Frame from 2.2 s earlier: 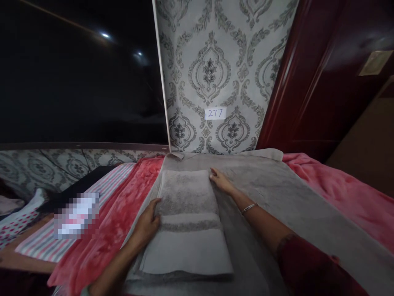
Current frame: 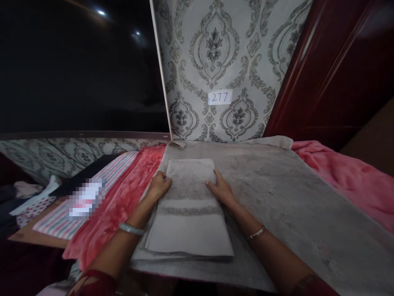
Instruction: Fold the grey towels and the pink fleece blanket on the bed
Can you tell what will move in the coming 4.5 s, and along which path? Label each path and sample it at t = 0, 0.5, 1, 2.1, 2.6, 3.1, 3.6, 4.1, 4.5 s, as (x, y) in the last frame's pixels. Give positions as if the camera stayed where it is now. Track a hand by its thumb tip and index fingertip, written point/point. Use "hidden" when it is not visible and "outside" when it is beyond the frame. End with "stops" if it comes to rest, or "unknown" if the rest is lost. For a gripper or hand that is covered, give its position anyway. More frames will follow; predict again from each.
left hand: (169, 179)/(167, 177) (170, 179)/(166, 184) (170, 179)/(167, 182) (165, 192)/(166, 180) (182, 198)/(184, 185) (190, 177)/(194, 168) (182, 162)/(181, 154) (185, 187)/(183, 176) (186, 187)/(184, 176)
right hand: (207, 182)/(214, 170) (206, 186)/(212, 171) (207, 187)/(206, 176) (194, 221)/(195, 199) (185, 227)/(181, 203) unknown

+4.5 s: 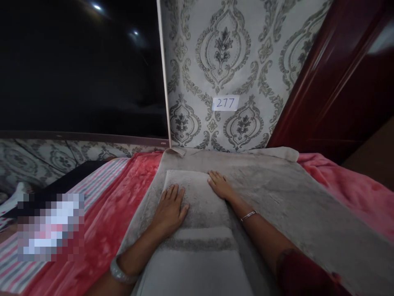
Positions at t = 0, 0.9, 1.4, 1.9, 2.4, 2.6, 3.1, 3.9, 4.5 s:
left hand: (187, 205)/(184, 190) (183, 211)/(182, 212) (182, 209)/(182, 214) (181, 290)/(190, 246) (132, 264)/(137, 248) (143, 248)/(138, 229) (138, 248)/(141, 230) (177, 262)/(180, 231) (225, 220)/(225, 197)
right hand: (209, 180)/(208, 173) (175, 182)/(171, 175) (176, 186)/(170, 184) (174, 199)/(168, 191) (171, 203)/(169, 192) (162, 224)/(164, 204) (161, 248)/(160, 221) outside/(197, 267) outside

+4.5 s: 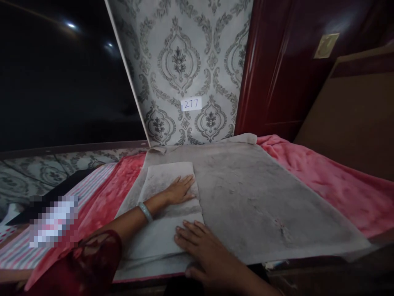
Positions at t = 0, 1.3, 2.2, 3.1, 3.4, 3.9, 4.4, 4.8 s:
folded grey towel with a striped border: (169, 204) (169, 204) (169, 204) (169, 204) (169, 204) (169, 203) (151, 209) (134, 225)
left hand: (195, 196)/(196, 180) (186, 181)/(190, 173) (174, 167)/(178, 164) (165, 172)/(166, 167) (167, 173)/(164, 169) (165, 170)/(163, 168) (158, 158)/(157, 153) (156, 160)/(147, 136)
right hand: (183, 280)/(173, 239) (169, 247)/(160, 226) unknown

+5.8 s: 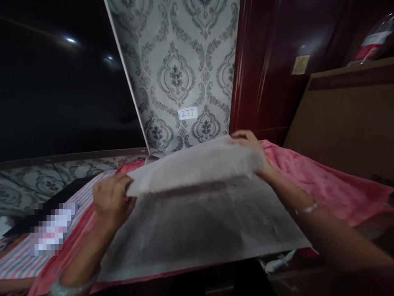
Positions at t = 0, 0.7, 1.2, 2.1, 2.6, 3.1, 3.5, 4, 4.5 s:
folded grey towel with a striped border: (195, 167) (201, 209) (201, 210) (204, 211) (194, 196) (194, 209) stops
left hand: (134, 191)/(135, 184) (149, 230)/(145, 214) (145, 215)/(152, 208) (166, 201)/(169, 199) (155, 185)/(147, 169) (156, 201)/(154, 193) (185, 185)/(182, 176) (188, 189)/(185, 180) (178, 182)/(178, 175)
right hand: (233, 152)/(227, 147) (243, 203)/(239, 191) (242, 200)/(239, 191) (244, 200)/(245, 193) (237, 177)/(239, 162) (233, 196)/(230, 189) (196, 186)/(197, 174) (207, 194)/(210, 181) (212, 186)/(212, 176)

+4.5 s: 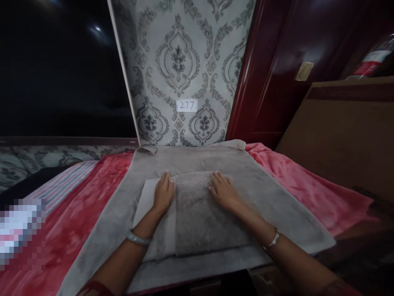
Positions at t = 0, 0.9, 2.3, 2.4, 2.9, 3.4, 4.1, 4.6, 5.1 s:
left hand: (171, 181)/(171, 173) (169, 179)/(167, 173) (171, 180)/(169, 173) (174, 186)/(172, 176) (165, 216)/(163, 200) (165, 217)/(164, 200) (164, 219)/(163, 202) (162, 218)/(162, 202) (156, 216)/(155, 203)
right hand: (208, 187)/(208, 176) (209, 184)/(212, 175) (230, 223)/(229, 205) (218, 223)/(217, 203) (179, 250)/(182, 218) (240, 248)/(236, 223) (177, 199)/(178, 185) (207, 191)/(210, 180) (160, 206)/(157, 192)

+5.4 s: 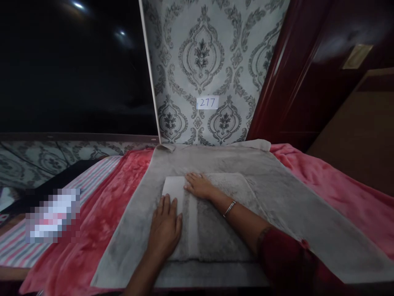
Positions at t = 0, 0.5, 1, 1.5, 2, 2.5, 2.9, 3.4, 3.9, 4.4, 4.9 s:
left hand: (177, 213)/(175, 200) (174, 212)/(174, 198) (169, 208)/(171, 198) (172, 209)/(173, 197) (172, 209)/(171, 197) (174, 210)/(173, 196) (173, 210)/(172, 197) (176, 210)/(174, 197) (177, 211)/(174, 199) (183, 224)/(180, 208) (185, 239)/(184, 216)
right hand: (184, 186)/(184, 176) (188, 217)/(181, 199) outside/(177, 264) (199, 193)/(199, 180) (229, 188)/(232, 177) (214, 189)/(215, 175) (195, 186)/(198, 175) (223, 196)/(228, 184) (236, 226)/(234, 206) (208, 241)/(204, 216) (216, 273)/(198, 250)

